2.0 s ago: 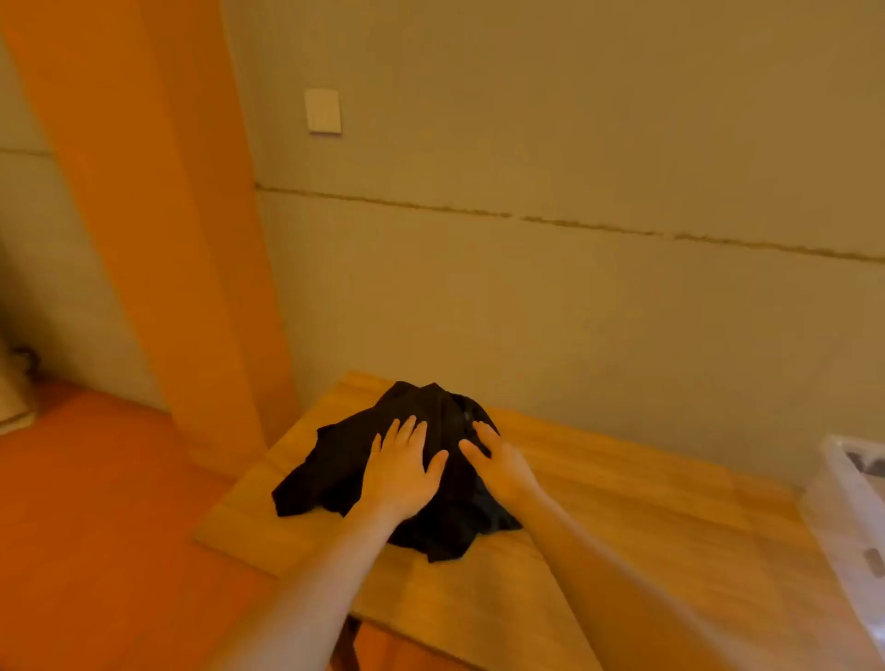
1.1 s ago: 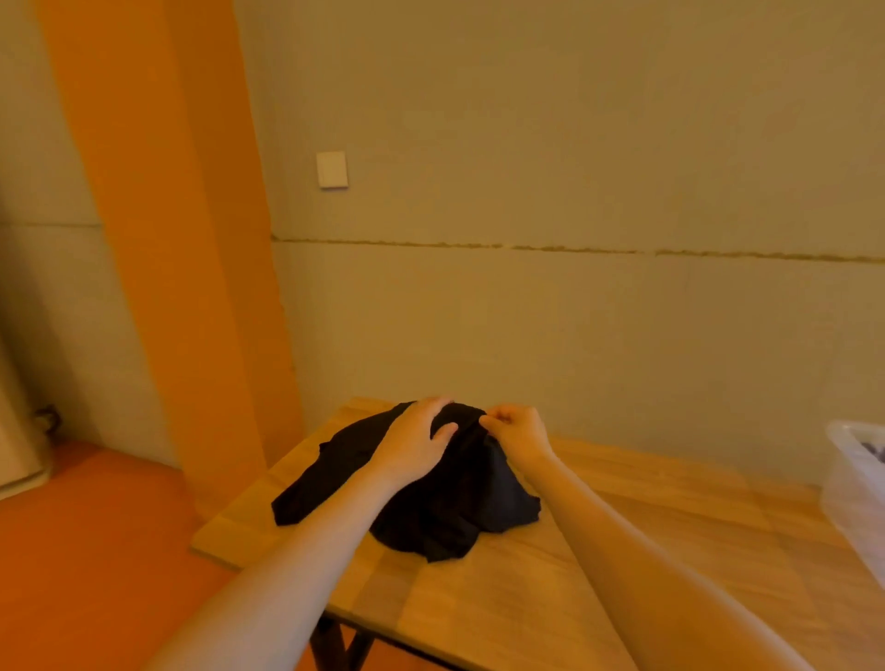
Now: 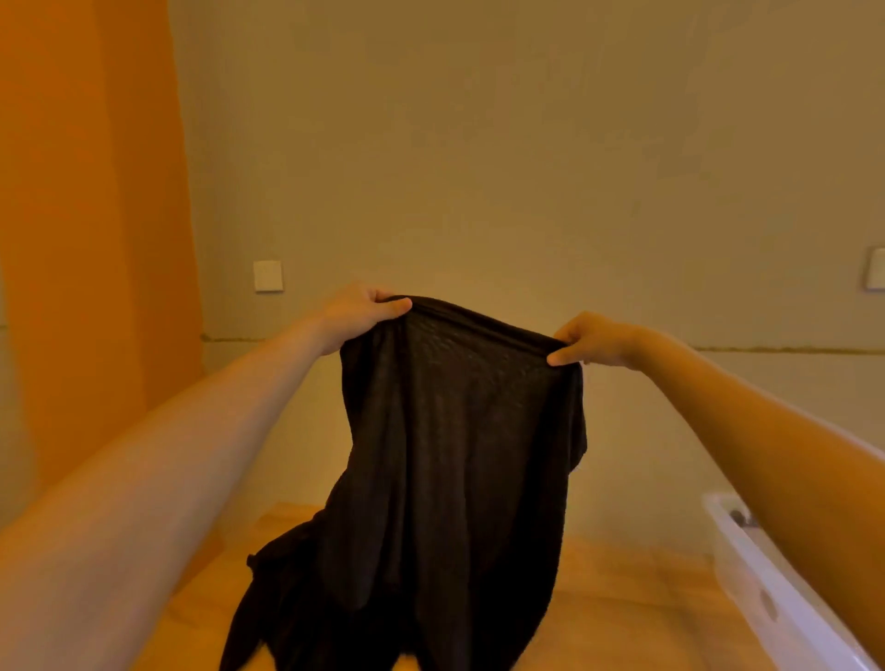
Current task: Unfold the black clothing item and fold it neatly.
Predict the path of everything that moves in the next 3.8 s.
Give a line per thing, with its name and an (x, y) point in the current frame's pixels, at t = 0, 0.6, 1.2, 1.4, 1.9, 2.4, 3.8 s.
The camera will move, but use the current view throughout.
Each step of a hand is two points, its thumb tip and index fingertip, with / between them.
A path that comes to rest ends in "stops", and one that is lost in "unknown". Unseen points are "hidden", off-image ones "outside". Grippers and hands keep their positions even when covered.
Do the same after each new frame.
black sleeveless shirt: (456, 484) (633, 507) (599, 617) (591, 613) (577, 611) (591, 615) (545, 504)
pile of black clothes: (290, 602) (290, 602) (330, 574) (308, 574) (253, 579) (261, 562) (345, 581)
left hand: (413, 301)/(420, 311) (511, 352)/(513, 367) (439, 573)/(435, 541) (413, 583)/(410, 554) (360, 584)/(360, 553) (389, 561)/(384, 538) (510, 372)/(520, 383)
right hand: (544, 361)/(544, 364) (675, 377)/(680, 398) (504, 566)/(517, 534) (470, 606)/(472, 575) (465, 603)/(471, 574) (477, 564)/(485, 544) (563, 386)/(560, 397)

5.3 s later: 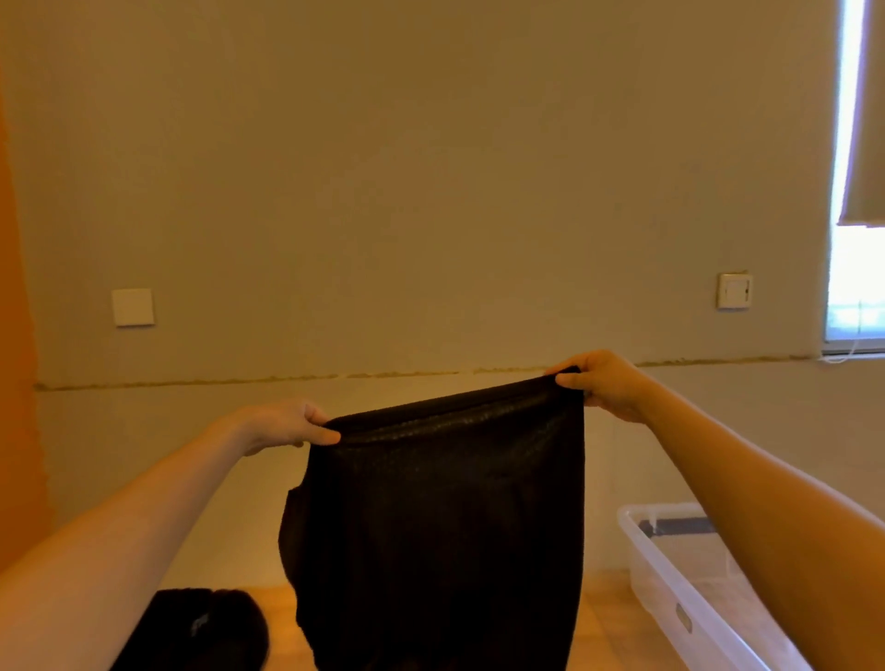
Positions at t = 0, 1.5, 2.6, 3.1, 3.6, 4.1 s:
black sleeveless shirt: (442, 540) (450, 425) (466, 500) (476, 482) (464, 409) (463, 445)
left hand: (348, 442)/(339, 454) (275, 255)/(283, 256) (231, 302)/(242, 322) (274, 314)/(285, 324) (319, 267)/(328, 273) (273, 362)/(289, 370)
right hand: (556, 379)/(542, 378) (624, 245)/(618, 253) (684, 261)/(675, 264) (653, 289)/(648, 293) (609, 264)/(606, 267) (649, 335)/(643, 350)

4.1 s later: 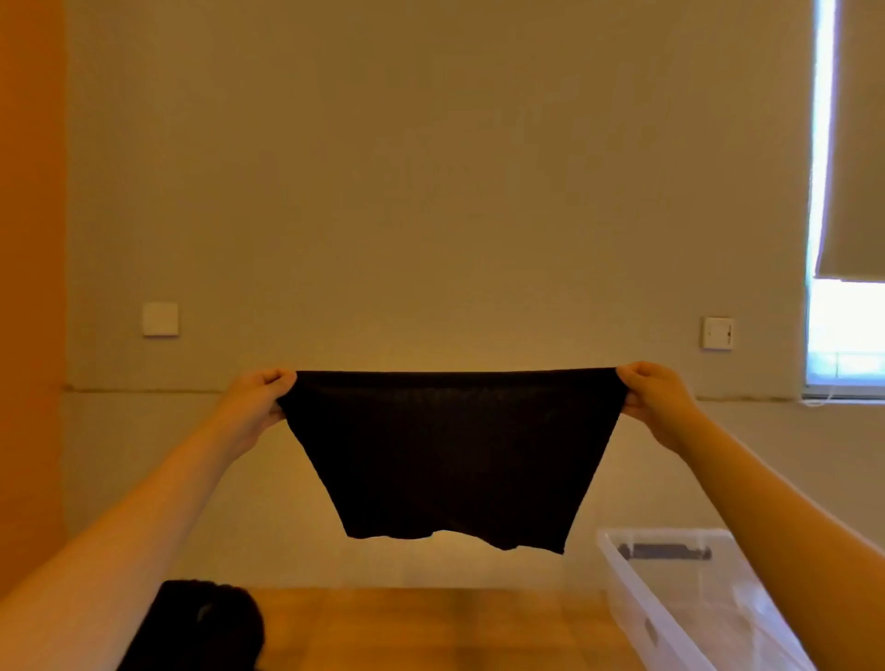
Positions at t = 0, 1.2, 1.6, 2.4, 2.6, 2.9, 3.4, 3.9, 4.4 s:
black sleeveless shirt: (454, 457) outside outside outside outside outside outside outside outside
left hand: (295, 375)/(308, 383) outside outside outside outside outside (297, 576)/(305, 584) (381, 612)/(375, 587) outside/(385, 642)
right hand: (619, 369)/(613, 382) outside outside outside outside outside (592, 566)/(589, 572) (510, 586)/(525, 560) (509, 662)/(517, 633)

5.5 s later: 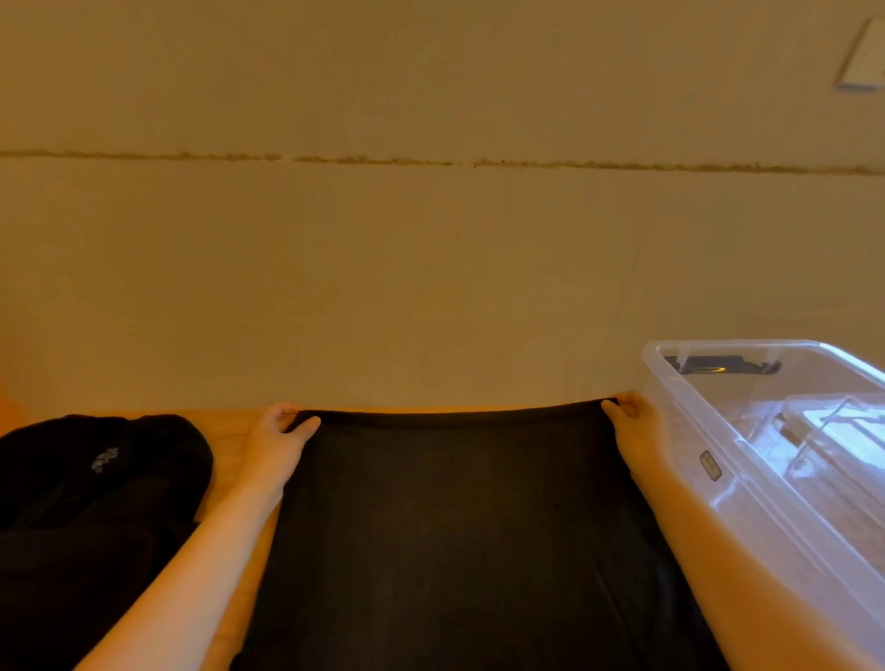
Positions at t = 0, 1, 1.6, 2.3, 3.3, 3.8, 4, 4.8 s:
black sleeveless shirt: (467, 546) (457, 525) (463, 598) (465, 572) (455, 562) (455, 562) (455, 562) (469, 599)
left hand: (314, 416)/(306, 406) (357, 420)/(346, 391) (426, 546)/(403, 490) (306, 420)/(296, 417) (408, 470)/(390, 433) outside/(343, 578) outside/(299, 608) outside
right hand: (605, 399)/(602, 404) (554, 396)/(563, 373) (525, 505)/(535, 461) (609, 407)/(606, 410) (501, 451)/(511, 416) outside/(523, 580) outside/(621, 589) outside

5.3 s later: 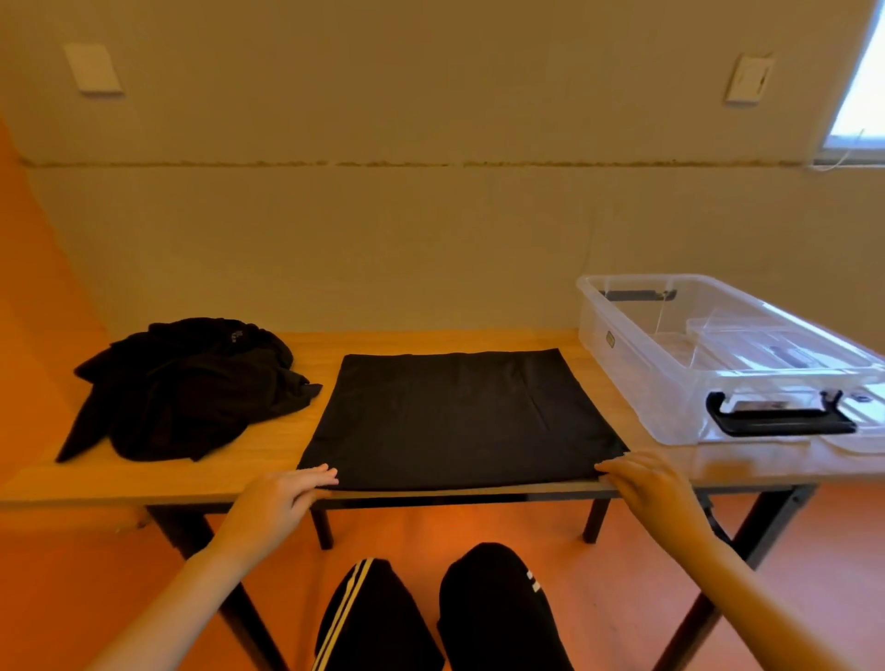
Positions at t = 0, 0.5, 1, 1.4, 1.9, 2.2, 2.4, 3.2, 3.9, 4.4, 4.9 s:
black sleeveless shirt: (459, 419) (456, 380) (451, 350) (449, 428) (443, 422) (443, 419) (436, 416) (441, 388) (453, 422) (452, 413) (449, 396)
left hand: (318, 487)/(340, 466) (296, 345)/(314, 353) (241, 172)/(258, 178) (325, 324)/(328, 337) (347, 326)/(345, 332) (346, 331)/(341, 325) (384, 343)/(373, 326) (409, 449)/(401, 408) (358, 535)/(380, 483) (353, 464)/(369, 455) (338, 420)/(354, 424)
right hand: (610, 497)/(600, 479) (617, 360)/(605, 367) (637, 193)/(627, 194) (556, 317)/(548, 326) (526, 327)/(527, 331) (527, 323)/(530, 324) (505, 336)/(516, 321) (505, 439)/(490, 411) (529, 466)/(527, 482) (563, 472)/(547, 460) (558, 400)/(550, 404)

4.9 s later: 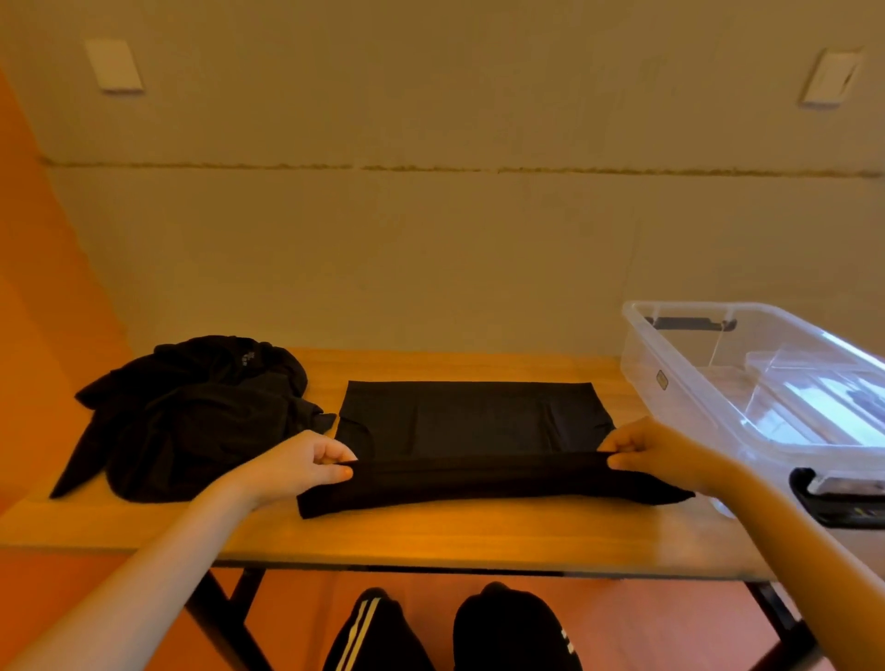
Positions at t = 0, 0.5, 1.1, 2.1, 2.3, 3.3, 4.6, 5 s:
black sleeveless shirt: (477, 445) (483, 420) (473, 425) (474, 412) (473, 403) (476, 420) (481, 428) (474, 433)
left hand: (352, 472)/(369, 477) (377, 371)/(385, 378) (367, 377)/(371, 379) (366, 369)/(363, 358) (429, 396)/(421, 365) (363, 414)/(340, 398) (366, 422)/(355, 408) (408, 394)/(370, 378)
right hand: (604, 460)/(596, 467) (574, 381)/(567, 388) (570, 375)/(580, 388) (583, 378)/(584, 369) (534, 387)/(538, 361) (557, 425)/(569, 394) (610, 421)/(609, 403) (529, 402)/(531, 376)

